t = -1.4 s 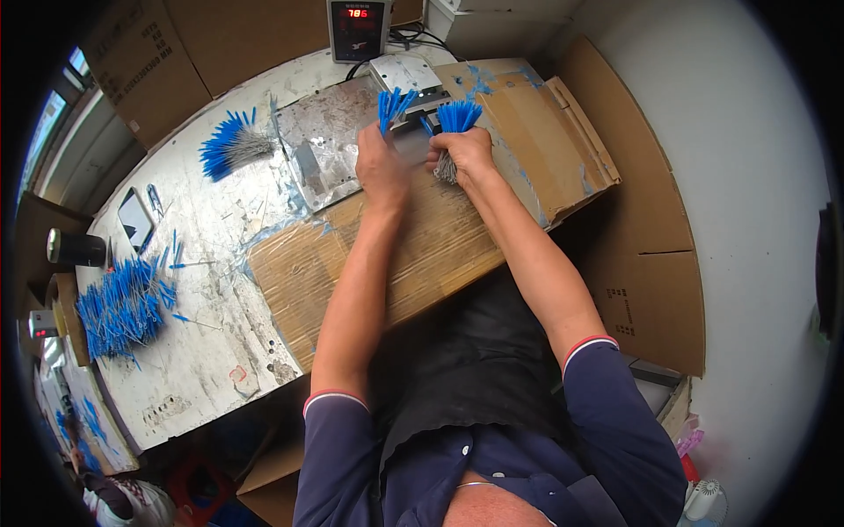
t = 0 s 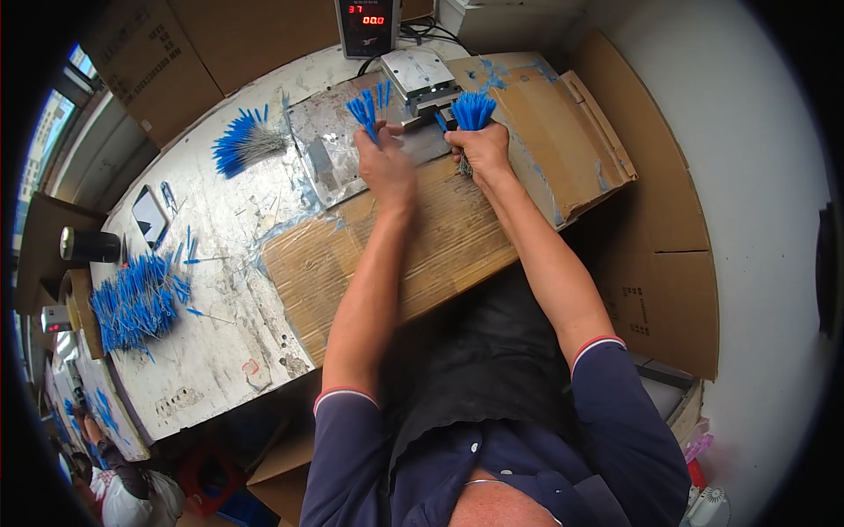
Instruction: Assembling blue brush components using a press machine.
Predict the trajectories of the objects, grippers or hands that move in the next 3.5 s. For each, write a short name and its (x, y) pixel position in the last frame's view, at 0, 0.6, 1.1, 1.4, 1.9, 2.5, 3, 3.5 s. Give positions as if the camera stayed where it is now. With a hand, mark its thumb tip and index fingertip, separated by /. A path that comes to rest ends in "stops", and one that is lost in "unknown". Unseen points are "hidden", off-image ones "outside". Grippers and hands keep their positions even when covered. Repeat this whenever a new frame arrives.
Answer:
small bunch of blue brushes: (368, 113) (406, 111) (415, 117) (426, 125) (396, 115) (383, 113) (402, 117) (401, 120)
thick bundle of blue brushes with wire stems: (471, 126) (478, 131) (471, 135) (474, 133) (486, 137) (457, 148) (464, 149) (466, 148)
left hand: (382, 127)/(381, 126) (401, 133)/(400, 127) (398, 137)/(403, 123) (404, 147)/(406, 132) (389, 137)/(387, 133) (401, 129)/(404, 124) (422, 129)/(425, 135) (417, 127)/(418, 133)
right hand: (447, 136)/(456, 139) (455, 131)/(460, 131) (448, 139)/(455, 134) (447, 136)/(454, 131) (466, 131)/(469, 131) (443, 146)/(433, 154) (440, 150)/(436, 151) (446, 151)/(446, 150)

